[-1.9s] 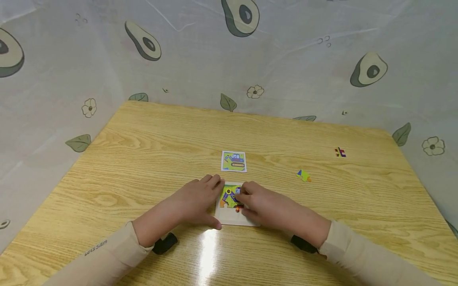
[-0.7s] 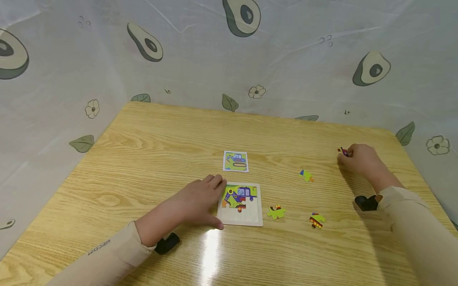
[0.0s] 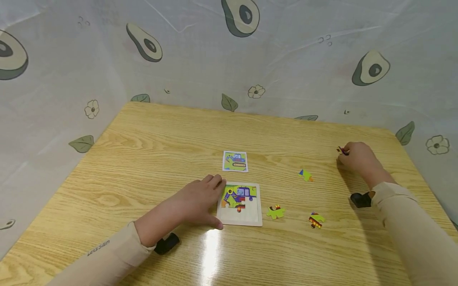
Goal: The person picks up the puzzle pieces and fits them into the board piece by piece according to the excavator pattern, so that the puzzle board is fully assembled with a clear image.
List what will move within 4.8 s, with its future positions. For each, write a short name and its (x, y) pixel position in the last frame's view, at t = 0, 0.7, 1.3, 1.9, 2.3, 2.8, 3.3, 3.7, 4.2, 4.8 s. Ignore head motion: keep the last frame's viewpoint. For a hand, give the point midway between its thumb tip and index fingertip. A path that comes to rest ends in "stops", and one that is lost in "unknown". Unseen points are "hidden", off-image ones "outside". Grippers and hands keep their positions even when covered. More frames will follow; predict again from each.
purple and red puzzle piece with striped band: (343, 151) (342, 152) (343, 144) (308, 153) (277, 172) (253, 195) (249, 201) stops
right hand: (347, 152) (347, 154) (347, 145) (311, 156) (283, 175) (261, 197) (256, 204) stops

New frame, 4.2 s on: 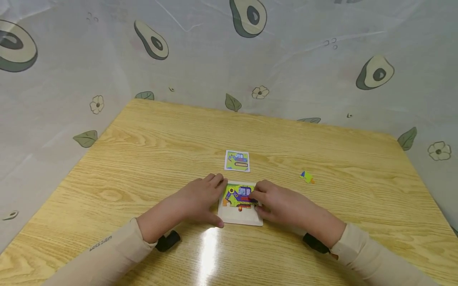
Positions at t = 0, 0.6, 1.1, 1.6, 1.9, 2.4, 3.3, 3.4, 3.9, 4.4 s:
right hand: (258, 204) (257, 206) (257, 207) (258, 207) (258, 207) (259, 207) (289, 188) (294, 189) (316, 190) (315, 181)

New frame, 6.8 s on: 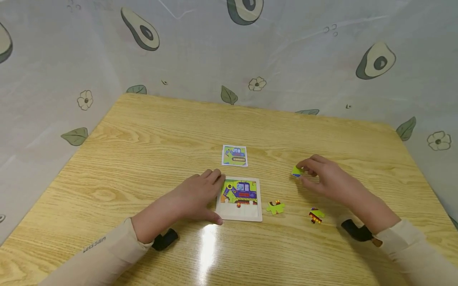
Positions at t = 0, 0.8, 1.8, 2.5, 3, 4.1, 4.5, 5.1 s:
green puzzle piece with blue corner and orange tab: (297, 172) (243, 201) (225, 209) stops
right hand: (303, 175) (250, 202) (233, 209) (234, 212) stops

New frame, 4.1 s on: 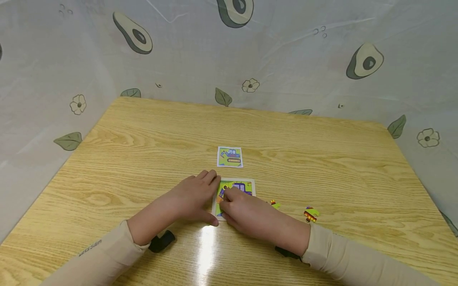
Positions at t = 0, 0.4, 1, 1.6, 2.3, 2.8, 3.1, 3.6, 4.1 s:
lime green puzzle piece with small track section: (274, 204) (274, 204) (274, 204) (274, 204) (274, 204) (274, 204) (269, 208) (272, 206) (259, 199)
right hand: (229, 214) (230, 215) (228, 215) (230, 213) (253, 198) (275, 207) (276, 208) (279, 208) (267, 201)

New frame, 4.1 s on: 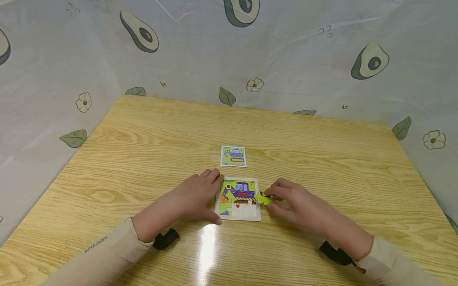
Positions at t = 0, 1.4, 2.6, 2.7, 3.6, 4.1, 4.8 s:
lime green puzzle piece with small track section: (263, 198) (236, 209) stops
right hand: (270, 201) (243, 214) (242, 215) (242, 215) (242, 215) (278, 207) (316, 216)

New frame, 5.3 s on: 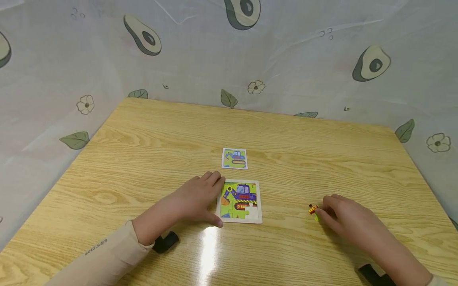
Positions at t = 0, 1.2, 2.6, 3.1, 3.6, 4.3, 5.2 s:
green puzzle piece with red track and purple corner: (315, 211) (311, 209) (270, 208) (251, 212) stops
right hand: (324, 217) (313, 213) (273, 211) (257, 216) (257, 216) (257, 219) (253, 206)

